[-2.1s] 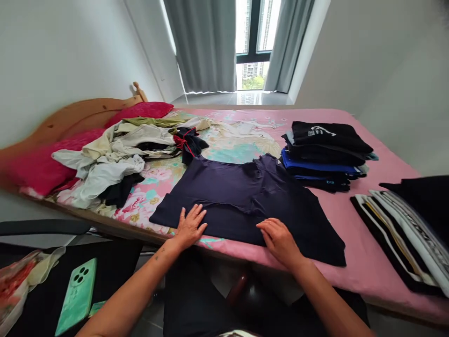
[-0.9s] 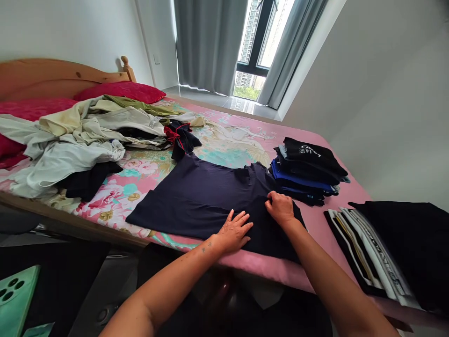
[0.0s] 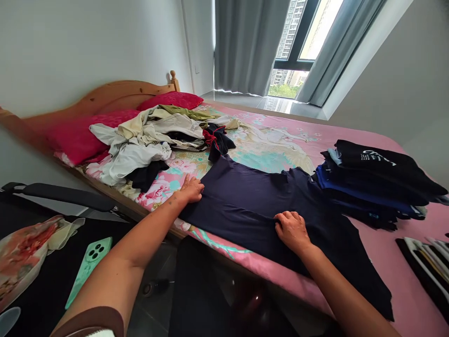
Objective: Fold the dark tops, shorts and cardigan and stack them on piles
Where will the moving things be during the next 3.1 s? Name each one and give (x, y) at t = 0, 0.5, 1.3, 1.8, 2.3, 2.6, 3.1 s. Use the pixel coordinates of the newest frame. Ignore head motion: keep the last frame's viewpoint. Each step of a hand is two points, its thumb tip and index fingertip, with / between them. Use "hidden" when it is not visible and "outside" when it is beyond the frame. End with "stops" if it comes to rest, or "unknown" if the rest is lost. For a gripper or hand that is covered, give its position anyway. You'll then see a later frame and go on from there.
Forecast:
dark navy top: (263, 211) (271, 216) stops
left hand: (199, 194)/(202, 194) (216, 213)/(223, 206) (179, 223)/(189, 211) (177, 212)/(191, 206) unknown
right hand: (279, 222)/(276, 218) (258, 242)/(257, 231) (358, 300)/(344, 275) (372, 294)/(355, 272) (389, 325)/(366, 293) (332, 285)/(321, 263) (298, 267)/(295, 249)

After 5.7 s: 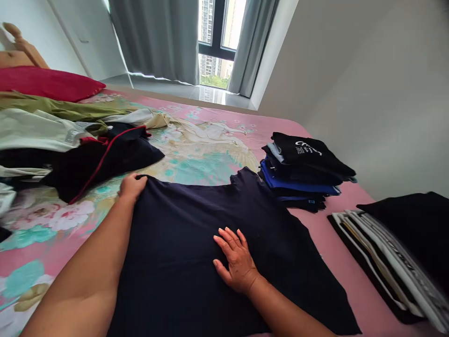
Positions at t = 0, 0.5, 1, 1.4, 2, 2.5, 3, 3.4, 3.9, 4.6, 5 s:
dark navy top: hidden (205, 236) (198, 237) (210, 244) (199, 290) outside outside (220, 327) (212, 318) (212, 279) (215, 280)
right hand: (216, 262)/(213, 239) (228, 224)/(225, 215) (243, 177)/(247, 173) (269, 161)/(271, 158) (300, 221)/(300, 214) (305, 289)/(301, 269) (310, 311)/(297, 298) (260, 275)/(255, 269) (306, 241)/(299, 236) (302, 217)/(300, 209) (306, 216)/(302, 212)

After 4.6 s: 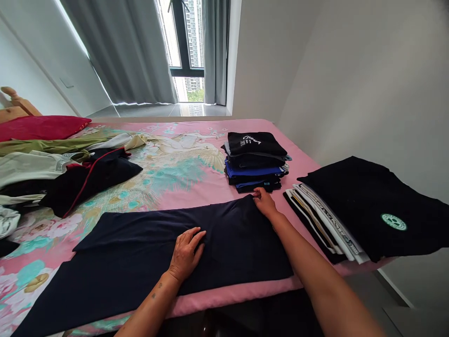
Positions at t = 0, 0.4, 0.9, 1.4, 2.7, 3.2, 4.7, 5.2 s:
dark navy top: (172, 255) (172, 254) (173, 251) (183, 253) (200, 247) (190, 251) (199, 252) (181, 260)
left hand: (200, 242)/(205, 233) (199, 242)/(205, 232) (258, 265)/(258, 254) (255, 274)/(258, 273) (185, 265)/(191, 254) (197, 268)/(205, 250) (193, 235)/(193, 225) (130, 232)/(125, 228)
right hand: (256, 199)/(254, 193) (259, 197)/(257, 195) (261, 196)/(259, 195) (262, 197)/(259, 195) (261, 198)/(260, 196) (208, 245)/(206, 244) (205, 226)/(207, 215) (208, 231)/(211, 217)

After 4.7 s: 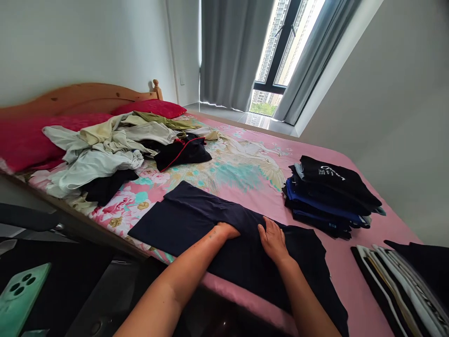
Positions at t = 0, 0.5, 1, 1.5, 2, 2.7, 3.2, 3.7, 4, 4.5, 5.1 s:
dark navy top: (242, 245) (232, 243) (232, 243) (233, 243) (232, 240) (227, 240) (227, 241) (233, 243) (233, 243) (241, 246) (239, 244)
left hand: (244, 228)/(244, 220) (203, 199)/(197, 194) unknown
right hand: (261, 226)/(263, 218) (258, 232)/(263, 222) (258, 232)/(263, 223) (258, 232)/(262, 223) (258, 230)/(262, 221) (277, 220)/(275, 216) (279, 220)/(279, 218) (251, 232)/(254, 221) (252, 232)/(255, 223) (226, 236)/(224, 228) (229, 235)/(228, 232)

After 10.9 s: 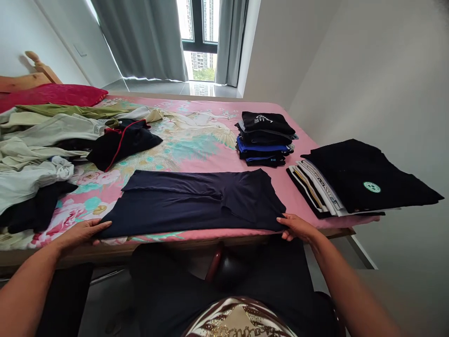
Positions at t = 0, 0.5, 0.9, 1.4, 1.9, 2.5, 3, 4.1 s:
dark navy top: (200, 199) (209, 205) (209, 208) (208, 208) (209, 205) (207, 206) stops
right hand: (275, 218)/(278, 220) (278, 231)/(284, 231) unknown

